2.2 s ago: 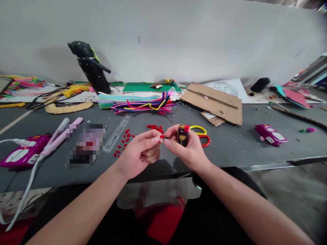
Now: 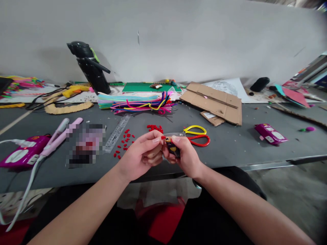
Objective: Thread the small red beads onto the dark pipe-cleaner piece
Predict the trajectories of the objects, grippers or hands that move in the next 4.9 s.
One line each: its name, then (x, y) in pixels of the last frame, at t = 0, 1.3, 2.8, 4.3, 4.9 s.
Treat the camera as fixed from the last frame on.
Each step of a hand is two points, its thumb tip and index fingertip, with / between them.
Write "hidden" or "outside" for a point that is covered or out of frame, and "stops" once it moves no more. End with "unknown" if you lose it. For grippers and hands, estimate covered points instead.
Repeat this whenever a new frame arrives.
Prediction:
black and gold lighter: (173, 147) (175, 147) (168, 153) (165, 155) (172, 142)
small red pipe-cleaner piece: (163, 137) (155, 137) hidden (139, 142) (147, 135)
left hand: (160, 139)/(159, 147) (154, 140)/(153, 145) (137, 140)/(135, 144) (138, 142)/(136, 144) (147, 137)/(145, 138)
right hand: (170, 136)/(167, 155) (173, 131)/(167, 157) (164, 139)/(165, 164) (160, 141)/(163, 165) (157, 144)/(166, 153)

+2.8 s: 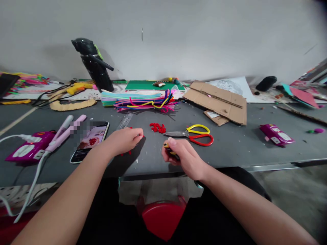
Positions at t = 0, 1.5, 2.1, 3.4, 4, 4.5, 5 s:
black and gold lighter: (172, 152) (169, 153) (176, 140) (182, 133) (179, 134) (178, 133) (178, 139)
small red pipe-cleaner piece: hidden (141, 140) (151, 133) (165, 136) (165, 136) (151, 131) hidden
left hand: (140, 138)/(138, 142) (140, 140)/(139, 142) (151, 135)/(148, 136) (157, 142)/(161, 136) (164, 141)/(168, 135) (147, 135)/(148, 137) unknown
right hand: (168, 138)/(168, 163) (164, 139)/(167, 163) (161, 142)/(169, 151) (167, 135)/(171, 141) (167, 135)/(172, 142) (167, 132)/(175, 142) (168, 131)/(168, 140)

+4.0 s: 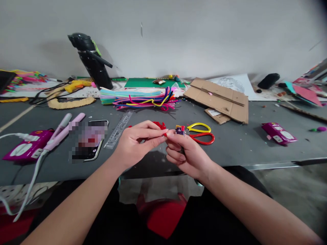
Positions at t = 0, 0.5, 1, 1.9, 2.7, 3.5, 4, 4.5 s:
black and gold lighter: (180, 132) (179, 131) (178, 137) (179, 121) (175, 122) (174, 123) (173, 123) (175, 127)
small red pipe-cleaner piece: (166, 135) (151, 129) hidden hidden hidden hidden hidden hidden
left hand: (164, 140)/(169, 134) (147, 133)/(148, 135) unknown
right hand: (168, 134)/(172, 141) (168, 130)/(176, 141) (168, 129)/(169, 138) (172, 120)/(175, 127) (169, 121)/(172, 126) (164, 124)/(166, 130) (163, 123)/(165, 129) (171, 115)/(170, 132)

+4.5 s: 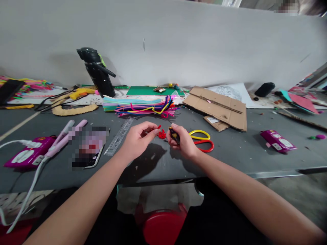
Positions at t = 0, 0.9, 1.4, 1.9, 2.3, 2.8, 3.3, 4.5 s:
left hand: (162, 131)/(159, 132) (164, 134)/(162, 134) (163, 134)/(163, 136) (164, 135)/(163, 136) (164, 135)/(163, 137) (164, 135)/(163, 136) (159, 133)/(159, 134) (162, 134)/(163, 137)
right hand: (171, 124)/(170, 140) (168, 130)/(167, 144) (168, 129)/(167, 145) (168, 129)/(167, 146) (168, 131)/(168, 146) (169, 126)/(167, 146) stops

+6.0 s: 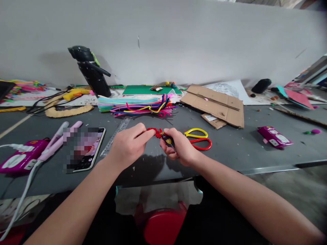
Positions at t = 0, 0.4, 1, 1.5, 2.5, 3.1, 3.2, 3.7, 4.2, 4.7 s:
left hand: (145, 135)/(154, 134) (146, 135)/(155, 135) (146, 135)/(155, 136) (145, 135)/(154, 136) (146, 135)/(154, 136) (152, 135)/(155, 135) (155, 136)/(154, 137) (161, 141)/(160, 143) stops

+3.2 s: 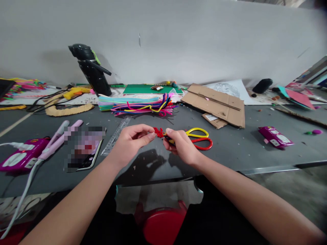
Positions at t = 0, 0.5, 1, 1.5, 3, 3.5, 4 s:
black and gold lighter: (170, 140) (171, 142) (171, 142) (170, 143) (164, 144) stops
small red pipe-cleaner piece: hidden (162, 138) (161, 137) (162, 138) (128, 141) (131, 145) hidden
left hand: (156, 136)/(155, 136) (162, 141)/(161, 142) (161, 141)/(161, 143) (161, 140)/(161, 143) (129, 143)/(128, 144) (129, 147)/(129, 148) (128, 148)/(129, 149)
right hand: (166, 128)/(168, 150) (169, 133)/(168, 151) (168, 133)/(169, 152) (167, 132)/(167, 152) (163, 134)/(166, 156) stops

